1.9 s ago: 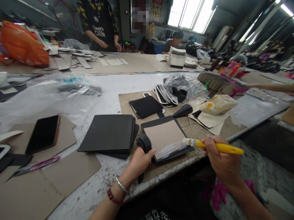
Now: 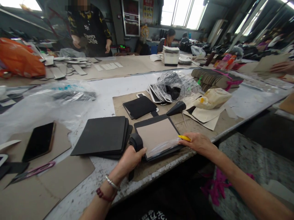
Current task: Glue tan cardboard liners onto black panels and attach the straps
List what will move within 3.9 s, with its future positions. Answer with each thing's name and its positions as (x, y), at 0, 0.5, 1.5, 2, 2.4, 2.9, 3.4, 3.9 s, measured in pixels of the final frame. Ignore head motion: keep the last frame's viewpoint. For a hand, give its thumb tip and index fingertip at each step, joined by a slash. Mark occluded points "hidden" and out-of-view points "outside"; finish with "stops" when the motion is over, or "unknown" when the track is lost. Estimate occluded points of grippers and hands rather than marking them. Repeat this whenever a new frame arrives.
yellow-handled glue brush: (186, 139) (172, 146) (158, 148) (187, 151) (195, 162) (194, 136) (187, 137) (188, 136)
black strap: hidden hidden (144, 151) (163, 151) (162, 160) (164, 142) (163, 143) (163, 144)
bunch of black straps: (136, 142) (136, 143) (136, 160) (136, 154) (136, 149) (136, 145) stops
left hand: (146, 148)/(141, 157) (145, 148)/(142, 156) (154, 163)/(153, 171) unknown
right hand: (177, 140)/(181, 141) (165, 147)/(172, 147) (139, 157)/(149, 157) (171, 141)/(177, 152) (180, 148)/(180, 153) (181, 135)/(189, 141) (178, 137)/(184, 141) (178, 139)/(183, 141)

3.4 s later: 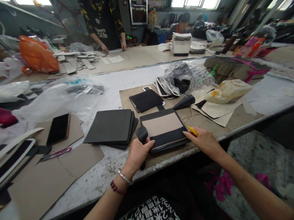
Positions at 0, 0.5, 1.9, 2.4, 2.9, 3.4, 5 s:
yellow-handled glue brush: (194, 132) (195, 132) (193, 130) (193, 133) (188, 139) (192, 133) (208, 86)
black panel with tan liner: (164, 128) (164, 128) (164, 129) (164, 128) (164, 129) (164, 127) (146, 97)
black strap: (168, 137) (169, 138) (168, 139) (168, 135) (168, 138) (167, 138) (149, 102)
bunch of black straps: (142, 134) (142, 137) (142, 138) (134, 140) (138, 141) (136, 137) (132, 114)
left hand: (154, 141)/(149, 145) (154, 141)/(149, 145) (154, 142)/(150, 145) (153, 143)/(147, 141) (154, 140)/(150, 144) (154, 137)/(147, 138) (144, 112)/(140, 116)
right hand: (185, 132)/(191, 136) (185, 134)/(190, 137) (185, 133)/(190, 136) (191, 134)/(189, 134) (191, 138)/(186, 134) (188, 131)/(185, 132) (202, 81)/(202, 91)

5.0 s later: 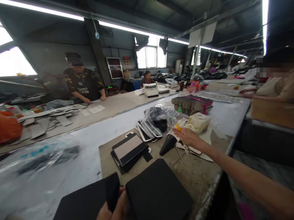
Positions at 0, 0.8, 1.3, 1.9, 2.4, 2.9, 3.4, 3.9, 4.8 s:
yellow-handled glue brush: (180, 130) (189, 125) (193, 130) (165, 182) (147, 188) (183, 215) (187, 169) (202, 194) outside
bunch of black straps: (113, 191) hidden hidden outside outside outside outside stops
right hand: (173, 127)/(177, 134) (187, 125)/(188, 126) (193, 130)/(189, 130) (160, 181)/(159, 179) (145, 193)/(144, 190) (179, 212)/(176, 211) (183, 171)/(180, 167) (198, 195)/(195, 192) outside

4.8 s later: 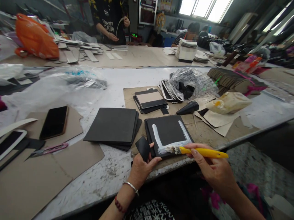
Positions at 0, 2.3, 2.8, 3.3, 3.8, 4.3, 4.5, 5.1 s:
yellow-handled glue brush: (197, 152) outside outside outside (220, 166) (217, 115) (223, 124) (195, 133)
bunch of black straps: (143, 149) hidden hidden (142, 152) (147, 154) (127, 114) (125, 129) (147, 140)
tan cardboard liner: hidden outside (278, 199) (232, 145) (171, 146) (176, 126) (176, 117) (172, 135)
right hand: (190, 151)/(184, 149) outside unknown

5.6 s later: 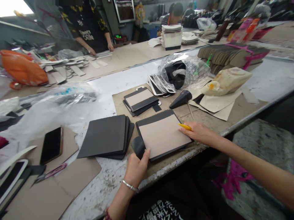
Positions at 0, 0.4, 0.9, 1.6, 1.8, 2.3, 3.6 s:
bunch of black straps: (138, 147) (136, 150) (137, 151) (137, 151) (137, 151) (135, 154) (139, 155)
left hand: (149, 149)/(147, 158) (151, 151)/(146, 158) (153, 150)/(147, 158) (153, 152)/(147, 159) (153, 152)/(147, 159) (155, 159)/(148, 159) (155, 158)/(148, 149)

